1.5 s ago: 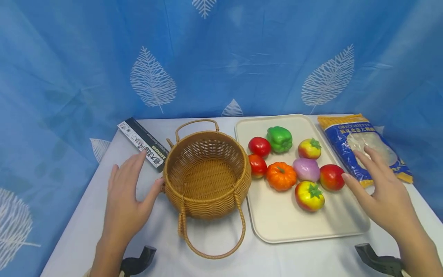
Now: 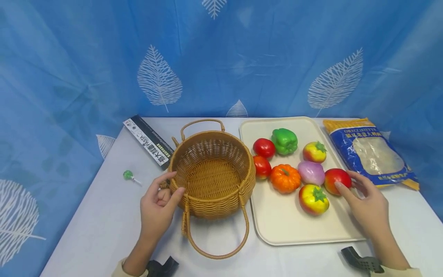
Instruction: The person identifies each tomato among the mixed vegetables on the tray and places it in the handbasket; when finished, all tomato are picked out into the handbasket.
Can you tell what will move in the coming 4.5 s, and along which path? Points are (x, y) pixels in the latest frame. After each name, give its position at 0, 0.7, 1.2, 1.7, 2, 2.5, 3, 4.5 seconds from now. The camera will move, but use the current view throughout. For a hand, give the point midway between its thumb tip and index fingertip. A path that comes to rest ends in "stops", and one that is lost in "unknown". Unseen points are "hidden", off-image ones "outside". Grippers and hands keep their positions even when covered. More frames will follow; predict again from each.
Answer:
red and yellow tomato: (337, 182) (340, 181) (344, 177) (333, 174) (319, 173) (282, 165) (259, 160) (215, 183)
right hand: (346, 177) (350, 177) (355, 175) (344, 173) (329, 170) (293, 162) (269, 159) (257, 165)

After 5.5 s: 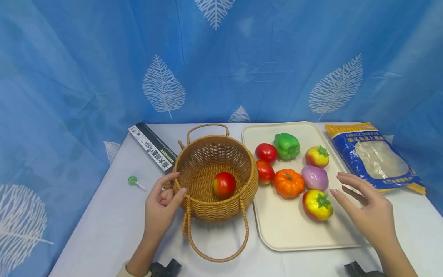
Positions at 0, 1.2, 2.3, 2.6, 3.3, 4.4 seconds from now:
red and yellow tomato: (318, 205) (317, 205) (318, 205) (317, 205) (308, 202) (271, 189)
right hand: (337, 185) (324, 204) (326, 204) (326, 204) (317, 202) (280, 187)

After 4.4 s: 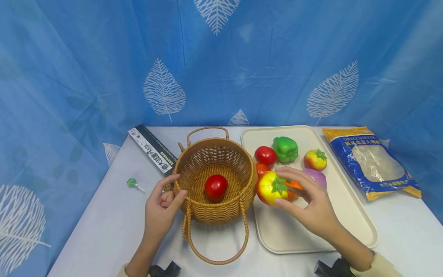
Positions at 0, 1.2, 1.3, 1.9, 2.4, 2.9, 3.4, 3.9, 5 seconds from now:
red and yellow tomato: (272, 188) (242, 164) (240, 164) (224, 197) stops
right hand: (279, 188) (245, 167) (244, 168) (258, 161) (289, 151) (322, 148) (323, 150) stops

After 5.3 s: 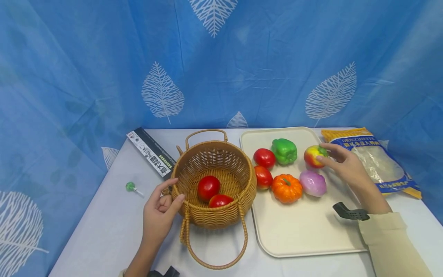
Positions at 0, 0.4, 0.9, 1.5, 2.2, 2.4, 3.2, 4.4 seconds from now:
red and yellow tomato: (316, 156) (316, 152) (313, 147) (297, 153) (275, 161) (270, 163) (243, 163) (216, 168)
right hand: (322, 150) (323, 146) (321, 142) (304, 148) (280, 156) (277, 158) (249, 161) (266, 154)

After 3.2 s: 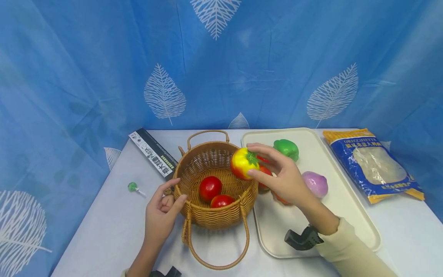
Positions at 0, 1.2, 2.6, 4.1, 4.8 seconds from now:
red and yellow tomato: (245, 164) (217, 168) stops
red and yellow tomato: (264, 178) (264, 178) (264, 178) (270, 162) (268, 152)
right hand: (251, 162) (267, 155) (260, 173) (271, 159) (275, 148)

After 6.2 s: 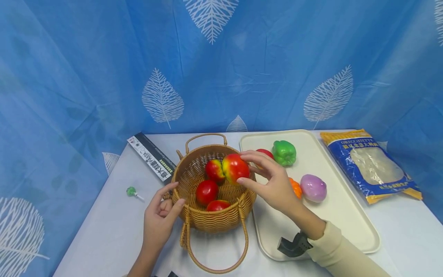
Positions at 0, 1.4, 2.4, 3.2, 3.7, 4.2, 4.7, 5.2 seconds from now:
red and yellow tomato: (235, 168) (230, 191) stops
red and yellow tomato: (264, 155) (264, 155) (261, 159) (260, 160) (261, 153) (261, 146) (256, 143) (242, 149)
right hand: (242, 169) (265, 154) (260, 157) (261, 156) (264, 151) (265, 146) (261, 144) (249, 152)

